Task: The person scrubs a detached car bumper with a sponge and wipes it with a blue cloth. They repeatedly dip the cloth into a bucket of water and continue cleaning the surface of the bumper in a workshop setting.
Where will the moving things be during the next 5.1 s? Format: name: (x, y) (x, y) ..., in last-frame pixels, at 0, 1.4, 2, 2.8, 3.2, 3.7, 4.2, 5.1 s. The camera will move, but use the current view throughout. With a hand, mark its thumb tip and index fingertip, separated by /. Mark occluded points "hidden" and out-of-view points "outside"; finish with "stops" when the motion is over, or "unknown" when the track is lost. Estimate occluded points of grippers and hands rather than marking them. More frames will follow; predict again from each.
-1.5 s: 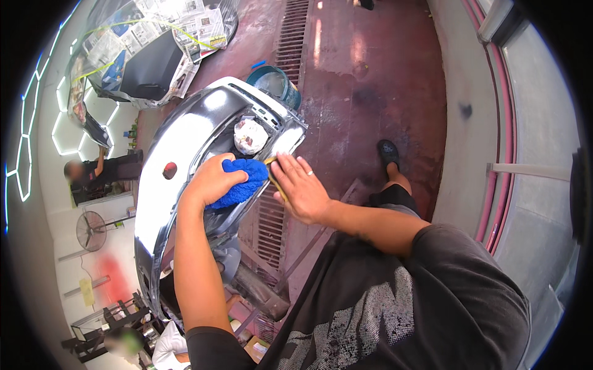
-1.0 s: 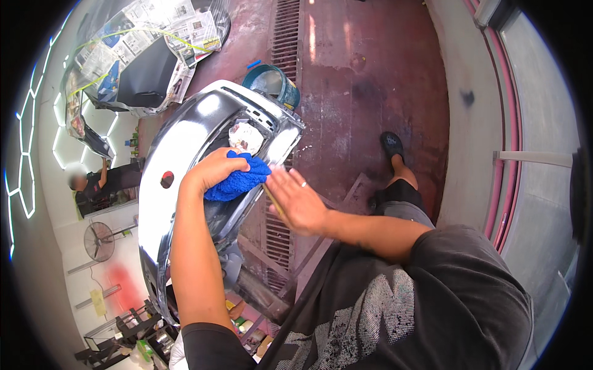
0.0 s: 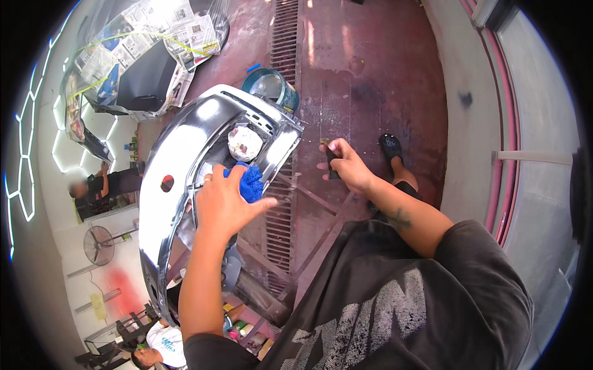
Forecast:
blue cloth: (246, 183) (244, 189) (249, 190) (249, 193) (250, 190) (249, 190) (256, 194) (253, 195)
yellow and black sanding sponge: (332, 161) (274, 184) (303, 128) (309, 125) (280, 163) hidden hidden (306, 126)
left hand: (254, 198)/(242, 171) (241, 214)/(241, 177) (244, 218)/(246, 180) (246, 218)/(248, 181) (247, 215)/(247, 180) (248, 216)/(248, 179) (250, 218)/(255, 184) (252, 218)/(260, 190)
right hand: (327, 158)/(323, 149) (281, 187)/(275, 164) (300, 141)/(298, 129) (311, 133)/(307, 122) (285, 178)/(277, 155) (276, 178)/(270, 161) (280, 175)/(270, 162) (310, 145)/(303, 129)

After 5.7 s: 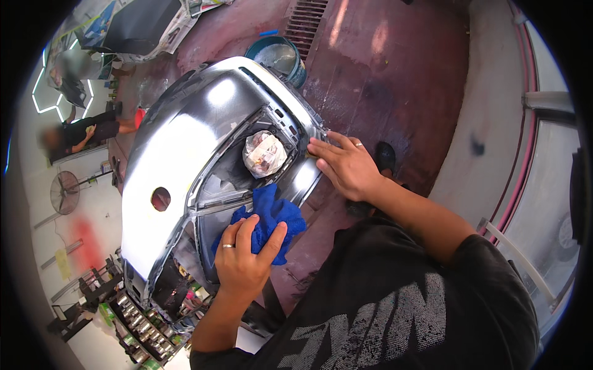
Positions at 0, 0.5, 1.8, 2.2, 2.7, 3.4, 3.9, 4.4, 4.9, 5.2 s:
blue cloth: (268, 223) (265, 219) (262, 216) (266, 217) (267, 216) (275, 217) (283, 205) (322, 131) (237, 263) (233, 259)
yellow and black sanding sponge: (317, 151) (315, 142) (316, 136) (320, 136) (315, 138) (307, 159) (388, 101) (399, 127) (339, 128) (323, 150)
left hand: (265, 246)/(280, 224) (272, 239)/(287, 221) (282, 229)/(291, 208) (282, 226)/(290, 205) (279, 225)/(288, 203) (272, 224)/(286, 202) (286, 229)/(285, 208) (325, 147)/(312, 137) (249, 279)/(245, 254) (260, 269)/(246, 247)
right hand: (320, 160)/(313, 146) (322, 158)/(311, 141) (318, 141)/(318, 134) (325, 136)/(321, 131) (314, 138)/(316, 130) (312, 165)/(302, 155) (384, 99)/(379, 106) (392, 128)/(394, 123) (339, 130)/(334, 111) (324, 153)/(312, 131)

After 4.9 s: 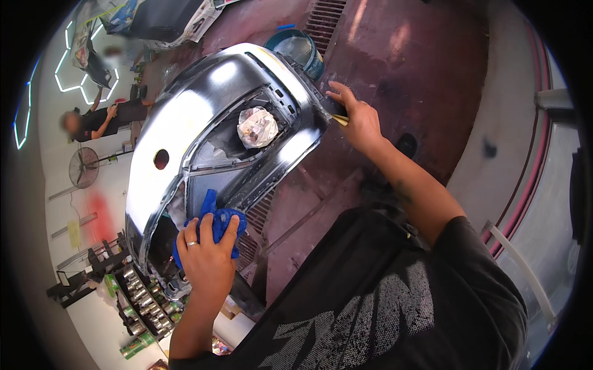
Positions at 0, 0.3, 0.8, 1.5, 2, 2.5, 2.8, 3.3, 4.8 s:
blue cloth: (218, 228) (216, 223) (204, 213) (221, 213) (276, 211) (284, 226) (282, 219) (282, 229) (289, 217)
yellow and black sanding sponge: (335, 110) (318, 131) (252, 221) (310, 150) (318, 156) (313, 123) (276, 181) (257, 202) (264, 188)
left hand: (228, 246)/(226, 219) (241, 238)/(227, 213) (237, 230)/(225, 194) (238, 223)/(229, 214) (287, 206)/(274, 206) (256, 216)/(249, 213) (252, 205)/(254, 196) (255, 202)/(255, 194) (269, 201)/(264, 193)
right hand: (336, 113)/(331, 93) (319, 133)/(306, 111) (265, 214)/(241, 193) (308, 157)/(293, 132) (319, 163)/(300, 140) (315, 133)/(292, 113) (283, 182)/(263, 161) (271, 200)/(243, 186) (264, 202)/(235, 193)

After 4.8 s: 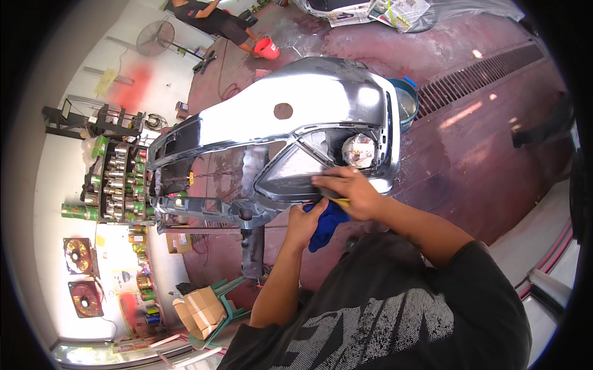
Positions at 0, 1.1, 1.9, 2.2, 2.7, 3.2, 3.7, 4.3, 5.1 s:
blue cloth: (326, 224) (323, 230) (336, 216) (329, 228) (332, 223) (330, 218) (316, 226) (324, 224) (319, 225)
yellow and black sanding sponge: (334, 194) (291, 198) (315, 179) (291, 193) (325, 187) (374, 197) (339, 217) (374, 209) (373, 208)
left hand: (322, 203)/(321, 194) (326, 199)/(321, 185) (334, 199)/(331, 187) (330, 198)/(326, 187) (334, 200)/(328, 185) (327, 200)/(324, 189) (323, 207)/(320, 192) (322, 209)/(322, 194) (320, 213)/(318, 204)
right hand: (325, 203)/(311, 181) (297, 204)/(279, 179) (309, 189)/(293, 166) (293, 195)/(281, 169) (316, 194)/(309, 166) (371, 206)/(372, 178) (350, 224)/(344, 193) (371, 211)/(363, 189) (379, 204)/(361, 192)

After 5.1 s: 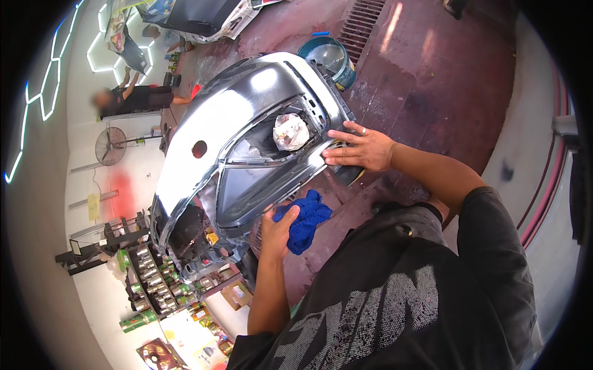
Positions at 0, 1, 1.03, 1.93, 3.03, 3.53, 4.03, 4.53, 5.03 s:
blue cloth: (304, 220) (298, 210) (298, 209) (301, 210) (309, 217) stops
yellow and black sanding sponge: (346, 172) (341, 168) (344, 162) (339, 163) (344, 174) (344, 146) (343, 149) (344, 164) (333, 142)
left hand: (296, 209)/(292, 202) (270, 188)/(290, 184) (271, 188)/(291, 184) (274, 189)/(291, 184) (280, 199)/(294, 197) stops
right hand: (350, 164)/(322, 165) (333, 172)/(340, 144) (335, 168)/(344, 142) (337, 170)/(328, 142) (352, 169)/(333, 149) (357, 156)/(337, 131) (352, 155)/(331, 135) (351, 164)/(332, 139) (348, 155)/(331, 130)

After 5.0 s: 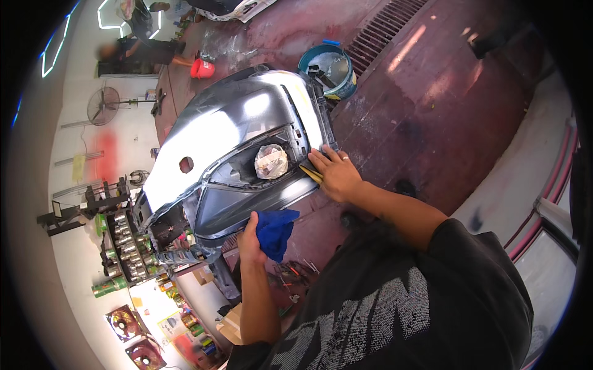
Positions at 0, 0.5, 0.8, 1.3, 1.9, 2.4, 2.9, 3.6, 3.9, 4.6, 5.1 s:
blue cloth: (275, 232) (277, 232) (277, 231) (279, 230) (284, 228) (284, 229) (274, 237) (235, 220) (249, 199) (319, 152) (336, 110)
yellow and black sanding sponge: (311, 170) (311, 176) (312, 173) (317, 186) (315, 186) (343, 169) (289, 219) (446, 203) (461, 181) (495, 172) (513, 89)
left hand: (254, 213)/(264, 211) (254, 213)/(265, 211) (254, 212)/(266, 212) (259, 212)/(264, 209) (261, 211)/(260, 206) (269, 215)/(260, 205) (265, 219)/(259, 205) (229, 216)/(220, 201) (287, 203)/(282, 195) (350, 155)/(348, 151) (371, 99)/(363, 93)
right hand: (322, 186)/(312, 159) (323, 182)/(314, 158) (323, 183)/(313, 157) (326, 191)/(307, 167) (319, 193)/(304, 172) (343, 178)/(327, 156) (300, 221)/(278, 199) (440, 204)/(449, 194) (456, 183)/(461, 175) (495, 170)/(492, 172) (512, 80)/(505, 91)

